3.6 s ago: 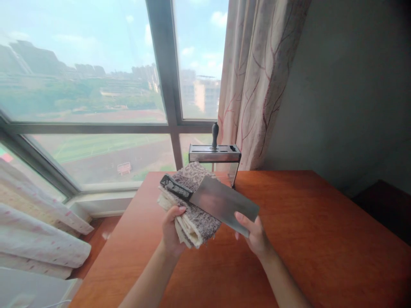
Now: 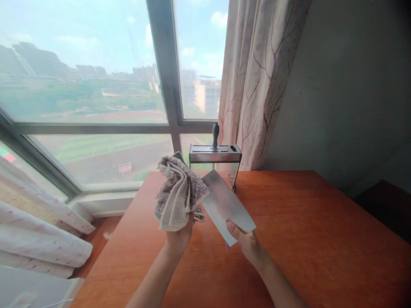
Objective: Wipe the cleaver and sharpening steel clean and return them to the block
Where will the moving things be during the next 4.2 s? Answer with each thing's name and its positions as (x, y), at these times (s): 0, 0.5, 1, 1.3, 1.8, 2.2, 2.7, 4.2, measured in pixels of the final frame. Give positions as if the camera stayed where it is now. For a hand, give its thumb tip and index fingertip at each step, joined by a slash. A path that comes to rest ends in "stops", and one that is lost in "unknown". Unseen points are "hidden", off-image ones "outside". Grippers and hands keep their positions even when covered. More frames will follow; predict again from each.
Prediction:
steel cleaver with black handle: (216, 197) (210, 206) (204, 206) (205, 203) (204, 208) (203, 207) stops
folded gray-brown cloth: (179, 193) (169, 192) (159, 190) (168, 194) (163, 195) (161, 197) (157, 200) (167, 199)
right hand: (228, 223)/(227, 238) (226, 235)/(227, 241) (227, 223)/(224, 232) (233, 215)/(232, 222) (224, 225)/(224, 232) (224, 224)/(223, 228) (228, 216)/(234, 228) (219, 228)/(219, 244)

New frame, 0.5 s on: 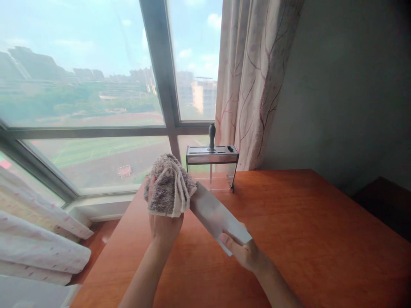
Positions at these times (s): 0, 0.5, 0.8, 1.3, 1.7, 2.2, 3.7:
steel cleaver with black handle: (207, 208) (201, 207) (202, 205) (201, 210) (200, 209) stops
folded gray-brown cloth: (165, 194) (155, 193) (164, 197) (159, 197) (157, 200) (154, 203) (164, 201)
right hand: (223, 236)/(224, 243) (224, 225)/(221, 233) (230, 216)/(230, 223) (221, 226)/(222, 234) (222, 225)/(220, 229) (225, 217)/(231, 229) (216, 230)/(217, 246)

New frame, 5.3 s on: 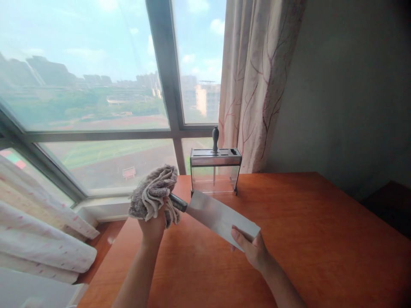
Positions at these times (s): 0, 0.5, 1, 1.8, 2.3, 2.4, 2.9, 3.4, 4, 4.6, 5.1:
steel cleaver with black handle: (209, 214) (214, 214) (208, 220) (218, 204) (207, 206) (202, 208) (212, 196) (213, 196) (218, 196) (214, 201) (204, 204)
folded gray-brown cloth: hidden (184, 201) (181, 200) (160, 199) (169, 203) (174, 204) (203, 218) (196, 221) (195, 217) (197, 220) (188, 215)
right hand: (231, 231)/(232, 241) (230, 231)/(231, 241) (222, 244)/(219, 247) (233, 225)/(233, 239) (230, 225)/(225, 240) (223, 229)/(220, 246) (225, 221)/(220, 214) (231, 218)/(223, 224) (230, 220)/(225, 230) (221, 230)/(212, 227) (215, 237)/(213, 254)

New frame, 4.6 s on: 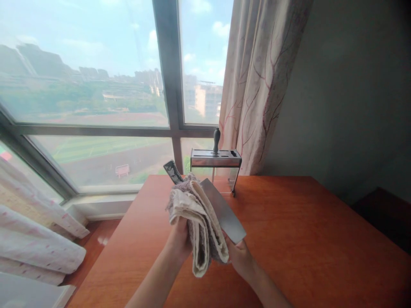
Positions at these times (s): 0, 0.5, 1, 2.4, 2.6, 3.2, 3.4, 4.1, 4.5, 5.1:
steel cleaver with black handle: (215, 202) (205, 205) (200, 205) (206, 191) (201, 182) (218, 182) (221, 178) (192, 173) (215, 158) (203, 121)
folded gray-brown cloth: (198, 221) (189, 215) (183, 212) (207, 225) (202, 225) (211, 226) (212, 228) (204, 222) (209, 229) (208, 228)
left hand: (191, 207)/(203, 203) (181, 197)/(190, 196) (175, 194)/(183, 193) (206, 224)/(210, 211) (203, 222)/(204, 207) (209, 222)/(217, 211) (210, 224)/(219, 212) (203, 218)/(207, 207) (207, 222)/(213, 208) (208, 221)/(212, 205)
right hand: (221, 231)/(212, 228) (216, 238)/(212, 255) (215, 239)/(209, 252) (196, 166)/(201, 166) (190, 172)/(195, 174) (209, 130)/(212, 137) (215, 122)/(218, 130) (177, 166)/(184, 167) (196, 89)/(206, 101) (189, 60)/(196, 68)

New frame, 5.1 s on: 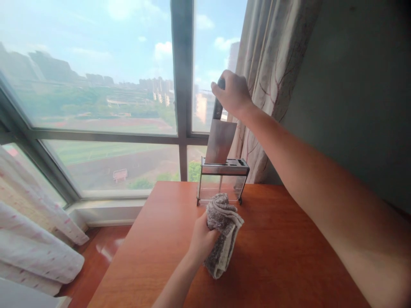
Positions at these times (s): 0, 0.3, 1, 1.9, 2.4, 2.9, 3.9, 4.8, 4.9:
steel cleaver with black handle: (221, 133) (220, 134) (214, 154) (212, 176) (216, 174) stops
folded gray-brown cloth: (223, 233) (221, 233) (220, 231) (220, 232) (218, 229) (214, 226) (213, 228) (236, 214) (238, 214)
left hand: (223, 227)/(226, 211) (221, 226)/(223, 210) (220, 224)/(222, 213) (221, 223)/(221, 209) (219, 220)/(218, 209) (212, 210)/(211, 203) unknown
right hand: (213, 82)/(218, 88) (210, 88)/(216, 92) (202, 119)/(208, 119) (205, 144)/(209, 139) (218, 149)/(219, 138) (228, 167)/(227, 158) (227, 213)/(223, 216) (252, 209)/(239, 208) (255, 209)/(242, 206)

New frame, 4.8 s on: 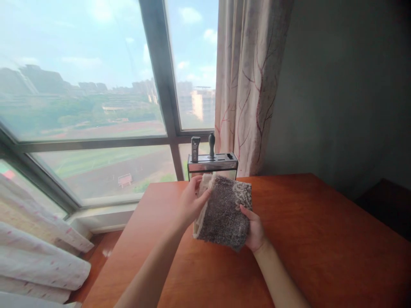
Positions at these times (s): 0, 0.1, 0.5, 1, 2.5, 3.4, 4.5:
folded gray-brown cloth: (222, 211) (225, 211) (228, 209) (228, 209) (226, 213) (225, 218) (223, 246)
sharpening steel with black handle: (212, 160) (212, 160) (212, 160) (214, 147) (214, 118) (227, 201) (233, 199)
left hand: (212, 191)/(208, 179) (214, 180)/(210, 166) (224, 150)/(212, 130) (219, 139)/(217, 135) (218, 72)/(218, 66) (230, 158)/(226, 154) (246, 180)/(242, 175)
right hand: (239, 205)/(226, 205) (241, 204)/(229, 203) (244, 202)/(232, 200) (245, 201)/(232, 199) (236, 211)/(228, 205) (243, 211)/(233, 208) (232, 215)/(224, 206)

